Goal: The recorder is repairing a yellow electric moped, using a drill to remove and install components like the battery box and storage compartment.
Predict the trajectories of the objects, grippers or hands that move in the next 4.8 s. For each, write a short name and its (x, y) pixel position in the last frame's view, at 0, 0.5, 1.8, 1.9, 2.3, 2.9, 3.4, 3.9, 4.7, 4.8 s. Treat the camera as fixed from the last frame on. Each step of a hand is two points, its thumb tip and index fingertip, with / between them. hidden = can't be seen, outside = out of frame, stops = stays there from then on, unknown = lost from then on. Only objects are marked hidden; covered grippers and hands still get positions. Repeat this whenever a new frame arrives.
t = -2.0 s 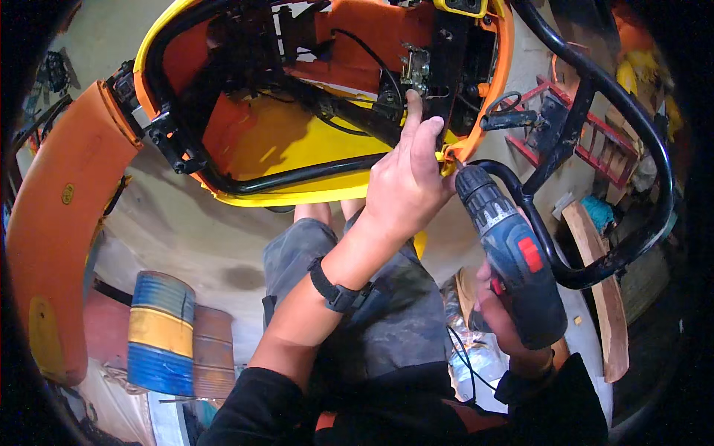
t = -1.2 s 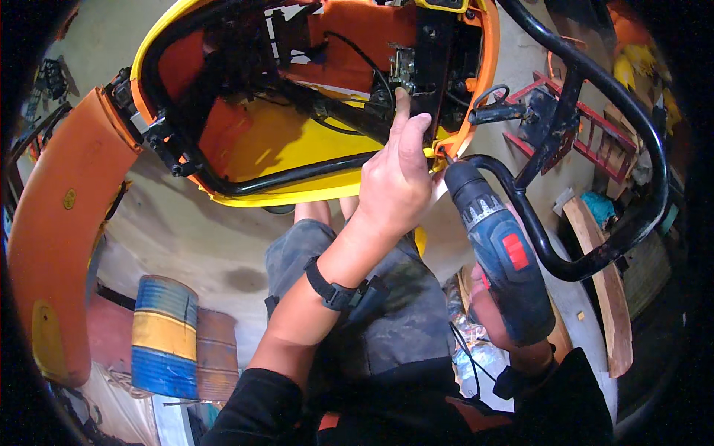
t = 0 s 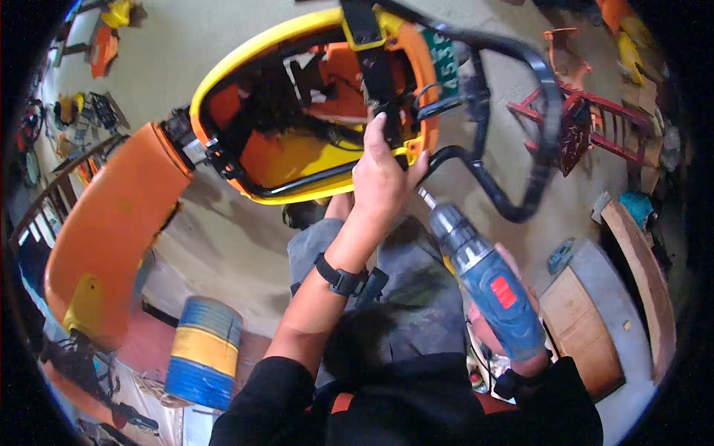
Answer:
blue cordless drill: (489, 284) (587, 445) (592, 406) (595, 399) (608, 323) (603, 268) (644, 276) (668, 313) stops
metal driver bit: (427, 198) (573, 439) (592, 402) (607, 389) (626, 283) (600, 234) (649, 237) hidden hidden hidden
left hand: (422, 158)/(378, 117) outside/(536, 435) (599, 435)/(603, 430) (612, 400)/(614, 395) (613, 260)/(605, 256) (555, 149)/(555, 137) (651, 223)/(648, 219) unknown
right hand: (485, 294)/(498, 249) outside (593, 414)/(604, 382) (585, 410)/(606, 384) (597, 337)/(620, 309) (601, 275)/(607, 263) (638, 276)/(653, 271) (666, 311)/(671, 315) unknown

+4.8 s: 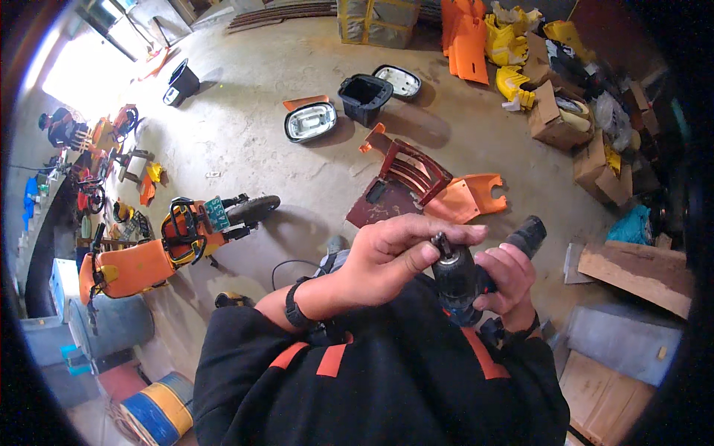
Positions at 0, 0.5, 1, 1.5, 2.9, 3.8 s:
blue cordless drill: (461, 285) (469, 290) (482, 278) (481, 284) (486, 267) (480, 242)
metal driver bit: (443, 243) (445, 281) hidden hidden hidden (404, 173)
left hand: (435, 250)/(462, 235) (440, 285)/(461, 282) (443, 294)/(458, 302) (434, 293)/(459, 309) (449, 309)/(470, 307) (404, 171)/(424, 167)
right hand: (472, 301)/(475, 288) (460, 311)/(476, 265) (465, 267)/(471, 282) (463, 271)/(469, 288) (465, 238)/(470, 258) (464, 284)/(452, 239)

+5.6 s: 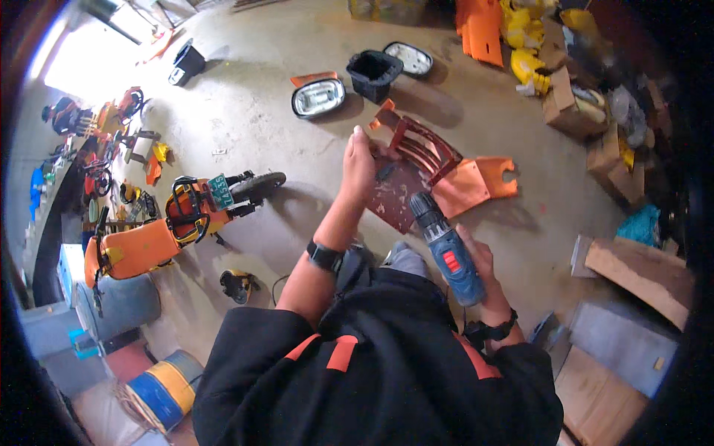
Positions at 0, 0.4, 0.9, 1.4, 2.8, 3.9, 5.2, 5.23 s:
blue cordless drill: (448, 254) (450, 294) (442, 288) (445, 242) (150, 371) (192, 255) (192, 243) (192, 242)
left hand: (365, 135)/(380, 149) (380, 207)/(376, 205) (374, 190)/(367, 190) (354, 196)/(386, 193) (132, 387)/(143, 391) (194, 230)/(199, 232) (201, 224)/(201, 228) (201, 223)/(201, 228)
right hand: (448, 261)/(456, 232) (444, 309)/(459, 280) (437, 299)/(454, 277) (431, 276)/(426, 254) (163, 362)/(150, 363) (193, 264)/(196, 241) (192, 253)/(201, 232) (192, 253)/(201, 231)

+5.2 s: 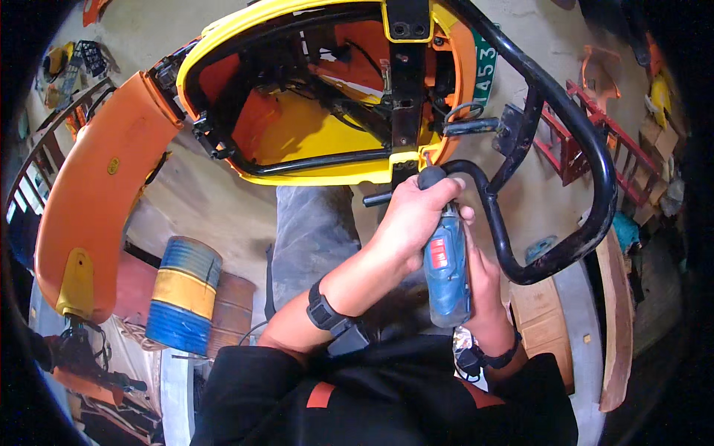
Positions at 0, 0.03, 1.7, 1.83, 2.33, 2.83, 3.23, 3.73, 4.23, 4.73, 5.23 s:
blue cordless drill: (445, 256) (447, 256) (455, 192) (456, 189) (491, 184) (522, 172) (483, 159) (496, 312) (530, 319) (450, 300) (460, 303)
left hand: (462, 181)/(457, 192) (463, 181)/(458, 192) (480, 103)/(480, 122) (475, 96)/(476, 118) (492, 78)/(498, 104) (505, 68)/(511, 92) (484, 67)/(492, 98) (199, 215)/(209, 207) (214, 131)/(227, 127) (275, 151)/(283, 148) (261, 194)/(277, 174)
right hand: (435, 276)/(468, 215) (435, 277)/(469, 215) (426, 212)/(458, 166) (435, 205)/(462, 160) (457, 200)/(479, 154) (459, 203)/(503, 124) (430, 197)/(454, 155) (456, 357)/(467, 314) (528, 315)/(528, 310) (441, 303)/(436, 302) (453, 309)/(451, 308)

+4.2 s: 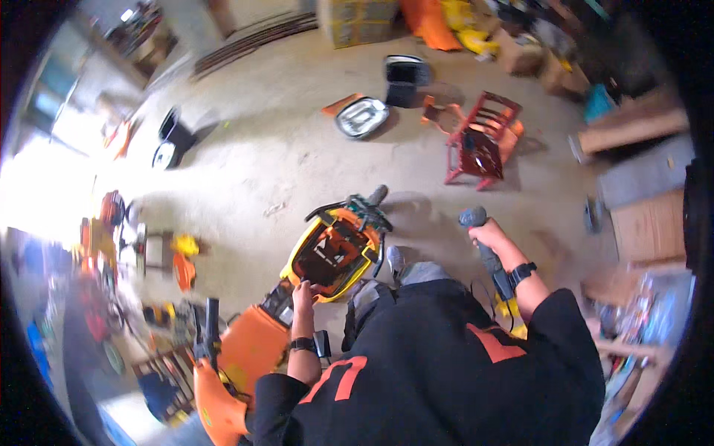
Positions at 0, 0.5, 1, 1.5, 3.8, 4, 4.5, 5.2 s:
blue cordless drill: (480, 232) (520, 295) (528, 290) (490, 282) hidden hidden hidden (535, 207)
left hand: (306, 280)/(310, 280) (329, 277)/(332, 278) (331, 291)/(334, 284) (323, 285)/(324, 281) (378, 247)/(381, 244) (389, 255)/(386, 248) (390, 247)/(390, 246) (381, 261)/(385, 268)
right hand: (471, 232)/(472, 231) (504, 308)/(502, 312) (516, 302)/(515, 304) (500, 289)/(497, 289) (490, 337)/(489, 334) (499, 331)/(497, 329) (524, 307)/(523, 307) (520, 236)/(522, 238)

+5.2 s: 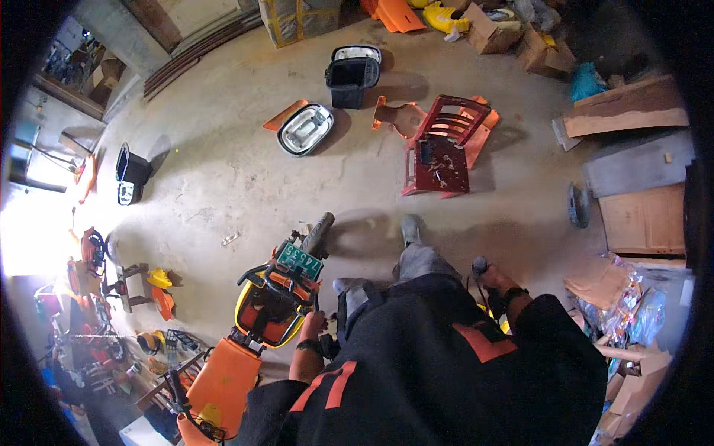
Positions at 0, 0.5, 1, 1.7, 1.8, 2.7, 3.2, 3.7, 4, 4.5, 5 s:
blue cordless drill: (483, 273) (460, 182) (441, 164) (442, 158) stops
left hand: (320, 312)/(325, 319) (367, 339)/(369, 344) (395, 347)/(396, 352) (453, 329)/(448, 327) (463, 332)/(458, 330) (497, 309)/(501, 304) (502, 331)/(500, 328) (482, 366)/(477, 367) (487, 306)/(486, 303) (462, 310)/(461, 309) (432, 296)/(433, 292)
right hand: (476, 278)/(480, 278) (472, 191)/(464, 170) (452, 164)/(442, 153) (454, 150)/(455, 151) (448, 151)/(448, 152) (370, 266)/(366, 266) (360, 301)/(359, 300) (316, 343)/(319, 336) (332, 367)/(333, 358) (363, 406)/(355, 403) (432, 423)/(431, 419)

